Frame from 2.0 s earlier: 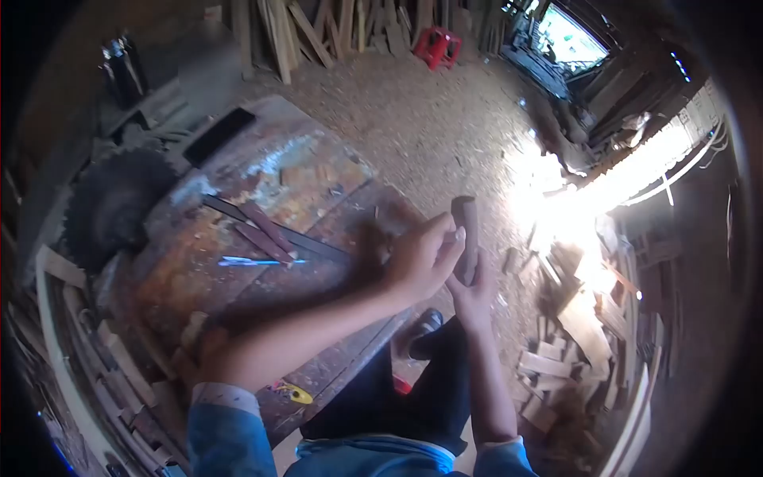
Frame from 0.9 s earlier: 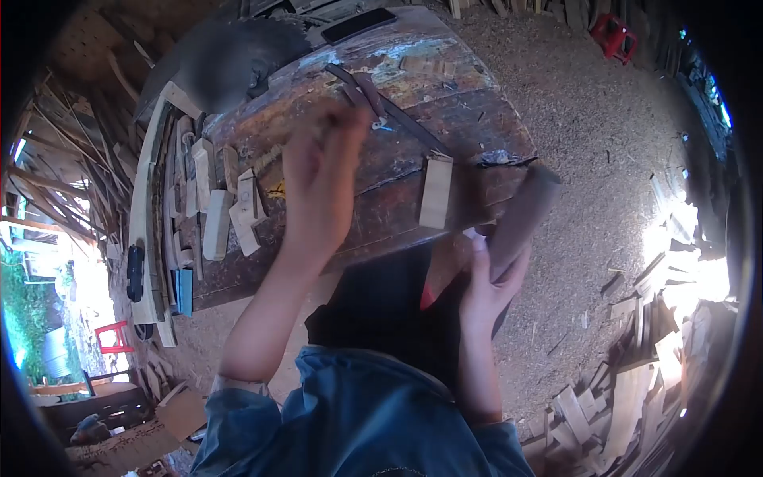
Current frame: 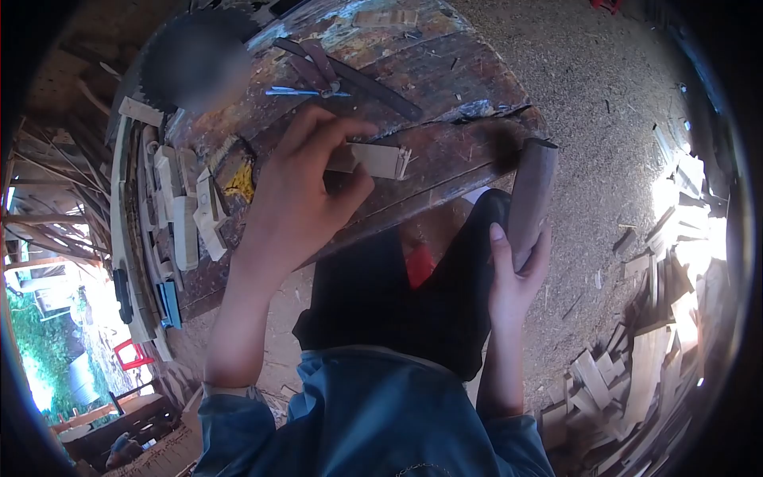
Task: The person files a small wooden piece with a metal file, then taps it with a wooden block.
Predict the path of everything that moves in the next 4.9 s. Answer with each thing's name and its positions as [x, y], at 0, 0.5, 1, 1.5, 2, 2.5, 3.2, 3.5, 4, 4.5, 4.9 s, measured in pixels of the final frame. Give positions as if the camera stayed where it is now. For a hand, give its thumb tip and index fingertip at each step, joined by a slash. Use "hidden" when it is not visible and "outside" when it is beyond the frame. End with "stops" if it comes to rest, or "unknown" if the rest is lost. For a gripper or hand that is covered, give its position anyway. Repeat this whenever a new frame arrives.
dark brown wooden block: [529, 203] [522, 164] [428, 57] stops
small pale wooden piece: [370, 160] [346, 165] [328, 165] [333, 164] [378, 179] [538, 142] [557, 142] stops
long flat metal file blade: [358, 79] [358, 79] [358, 79] [358, 79] [422, 48] [617, 191] [555, 147] [554, 146] [552, 148] [555, 152] [552, 159]
left hand: [359, 166]/[371, 130] [324, 155]/[333, 133] [306, 176]/[311, 137] [340, 194]/[336, 152] [372, 208]/[368, 163] [530, 161]/[535, 130] [556, 144]/[555, 113] [559, 144]/[555, 121] [540, 168]/[559, 120] [538, 162]/[558, 129] [540, 161]/[559, 129]
right hand: [499, 227]/[520, 217] [495, 199]/[531, 180] [387, 89]/[402, 61] [379, 101]/[387, 83] [479, 89]/[475, 82] [593, 271]/[592, 258] [538, 224]/[540, 212] [529, 220]/[537, 210] [531, 218]/[539, 207] [524, 216]/[535, 206] [522, 222]/[533, 211]

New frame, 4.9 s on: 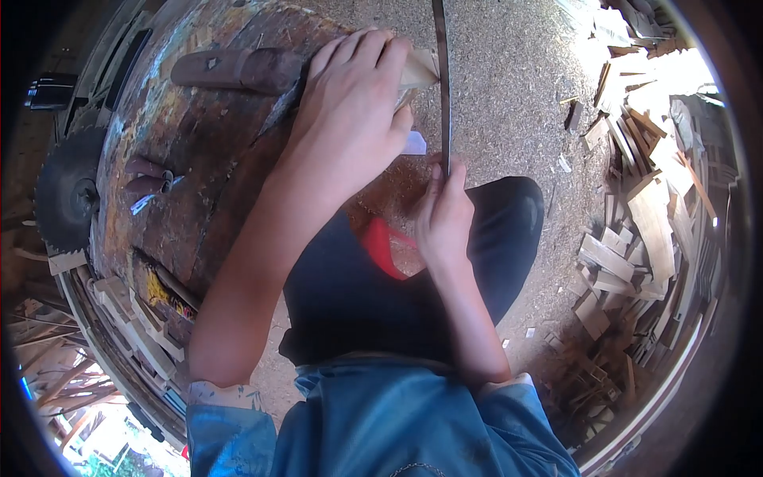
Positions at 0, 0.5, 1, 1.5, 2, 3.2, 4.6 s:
long flat metal file blade: [444, 78] [458, 55] [460, 49] [465, 43] [474, 73] [469, 23] [455, 173]
left hand: [404, 99]/[405, 48] [400, 102]/[404, 47] [398, 101]/[406, 53] [391, 96]/[399, 45] [386, 100]/[403, 47] [385, 101]/[408, 46] [392, 102]/[407, 50]
right hand: [430, 172]/[437, 154] [432, 148]/[436, 131] [438, 138]/[436, 127] [439, 158]/[437, 148] [432, 176]/[431, 165] [439, 129]/[439, 110] [454, 219]/[428, 212]

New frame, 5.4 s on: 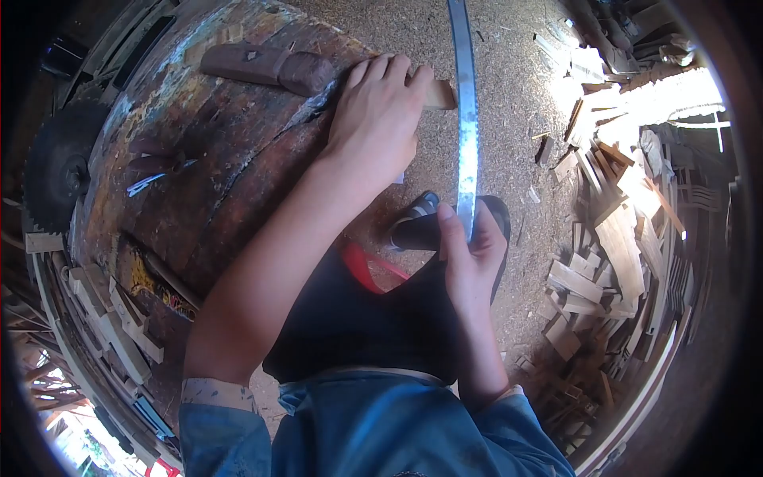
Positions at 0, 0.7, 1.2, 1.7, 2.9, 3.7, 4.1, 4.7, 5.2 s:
small pale wooden piece: [436, 94] [436, 93] [436, 92] [431, 93] [423, 94] stops
long flat metal file blade: [467, 113] [470, 93] [463, 91] [449, 93] [458, 132] [450, 128] [453, 135] [447, 140] [448, 140]
left hand: [403, 120]/[421, 76] [437, 104]/[430, 76] [433, 91]/[428, 75] [421, 83]/[414, 70] [451, 117]/[417, 77] [454, 113]/[420, 81] [448, 90]/[416, 79] [449, 105]/[420, 80] [448, 102]/[425, 87]
right hand: [440, 212]/[443, 217] [458, 197]/[439, 198] [451, 194]/[443, 187] [435, 206]/[440, 184] [499, 199]/[441, 178] [495, 213]/[428, 198] [464, 227]/[454, 198] [540, 221]/[509, 188] [519, 233]/[511, 184]

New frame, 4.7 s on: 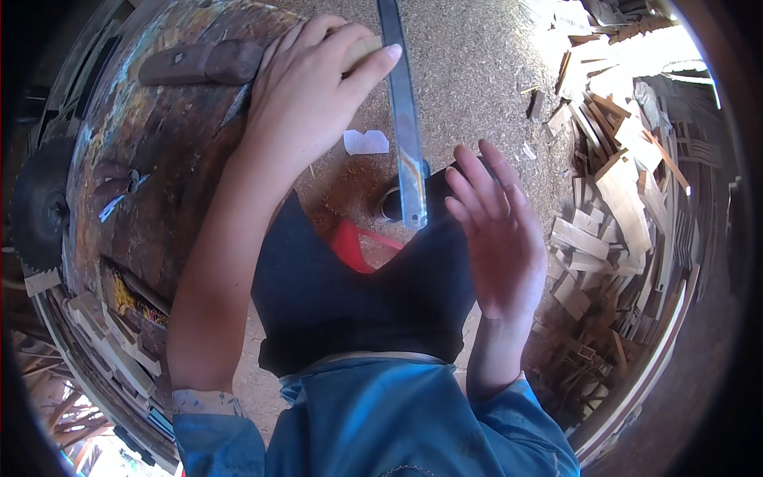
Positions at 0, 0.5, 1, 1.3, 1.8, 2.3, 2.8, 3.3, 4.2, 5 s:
small pale wooden piece: [360, 52] [360, 52] [360, 51] [360, 52] [360, 51] [360, 49] [358, 49] [362, 45] [360, 35] [365, 46]
long flat metal file blade: [402, 101] [402, 101] [402, 100] [401, 101] [400, 88] [399, 78] [421, 66] [420, 76] [396, 41] [400, 45]
left hand: [395, 60]/[362, 39] [392, 58]/[368, 46] [392, 56]/[368, 44] [394, 58]/[363, 40] [393, 58]/[360, 39] [384, 50]/[358, 37] [380, 62]/[355, 27] [379, 59]/[354, 29] [376, 52]/[352, 21] [376, 60]/[359, 28]
right hand: [525, 187]/[486, 149] [496, 204]/[486, 143] [489, 220]/[480, 152] [515, 200]/[492, 206] [508, 189]/[478, 197] [402, 175]/[390, 170] [462, 180]/[470, 171] [464, 211]/[474, 183] [430, 142]/[434, 109] [444, 149]/[446, 101]

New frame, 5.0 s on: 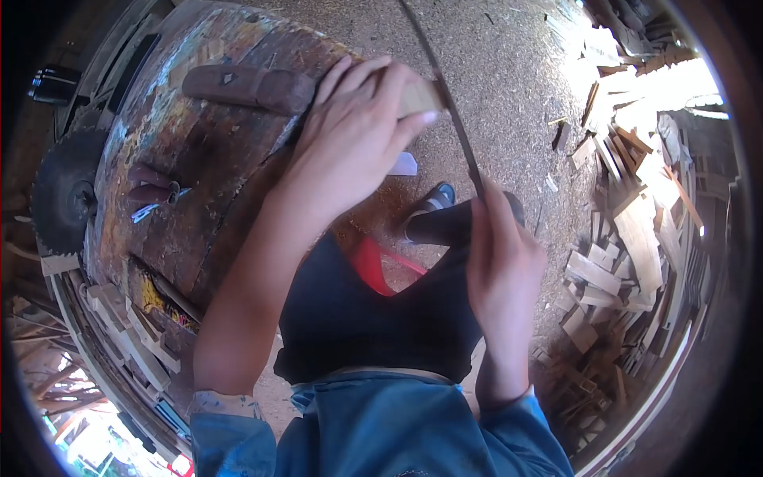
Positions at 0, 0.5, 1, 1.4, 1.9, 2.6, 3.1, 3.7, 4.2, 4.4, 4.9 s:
small pale wooden piece: [416, 97] [418, 96] [423, 100] [426, 99] [428, 94] [426, 98] [427, 93] [431, 97] [432, 98] [431, 94] [428, 101]
long flat metal file blade: [449, 101] [446, 96] [426, 76] [418, 71] [431, 88] [410, 66] [437, 95] [416, 81] [406, 70] [425, 107] [418, 81]
left hand: [425, 114]/[411, 77] [417, 112]/[408, 79] [422, 117]/[410, 85] [416, 114]/[405, 83] [411, 113]/[405, 77] [413, 113]/[406, 78] [418, 108]/[405, 76] [425, 107]/[407, 75] [421, 96]/[406, 67] stops
right hand: [478, 206]/[486, 163] [484, 208]/[484, 154] [470, 152]/[464, 106] [454, 117]/[444, 81] [486, 170]/[481, 128] [458, 115]/[451, 78] [501, 187]/[492, 137] [476, 163]/[472, 120] [460, 120]/[452, 84] [495, 171]/[484, 119] [464, 113]/[459, 85]

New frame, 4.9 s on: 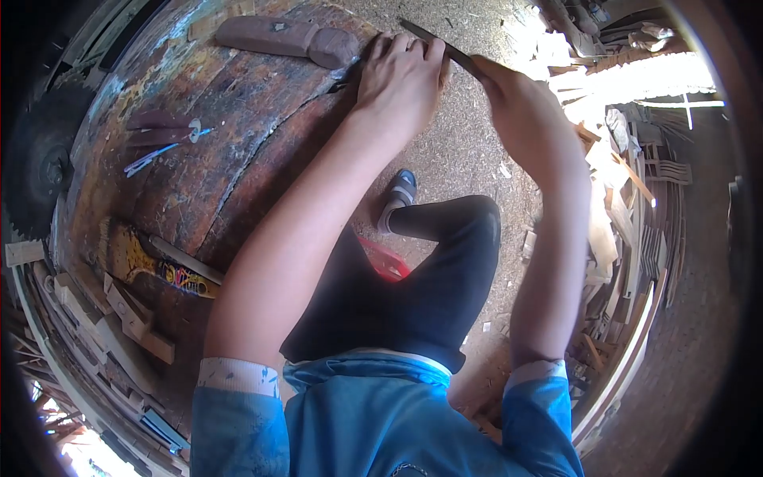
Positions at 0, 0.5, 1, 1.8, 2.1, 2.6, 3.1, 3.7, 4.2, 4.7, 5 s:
small pale wooden piece: [445, 72] [446, 68] [446, 66] [446, 63] [446, 64] [446, 67] [445, 67] [446, 61] [461, 64] [450, 68] [451, 68]
long flat metal file blade: [451, 52] [437, 42] [466, 58] [460, 53] [460, 55] [455, 52] [442, 46] [469, 99] [499, 93] [454, 68] [459, 55]
left hand: [444, 68]/[430, 54] [444, 70]/[429, 56] [441, 67]/[428, 51] [443, 67]/[430, 53] [439, 68]/[430, 54] [446, 69]/[429, 58] [444, 70]/[432, 54] [449, 77]/[435, 50] [463, 81]/[458, 51] [458, 83]/[444, 57] [456, 80]/[443, 57]
right hand: [486, 76]/[476, 60] [470, 66]/[461, 49] [515, 89]/[501, 63] [511, 82]/[499, 59] [505, 82]/[488, 61] [503, 81]/[488, 58] [475, 54]/[460, 41] [476, 189]/[465, 188] [488, 168]/[466, 182] [453, 133]/[447, 137] [452, 111]/[448, 116]

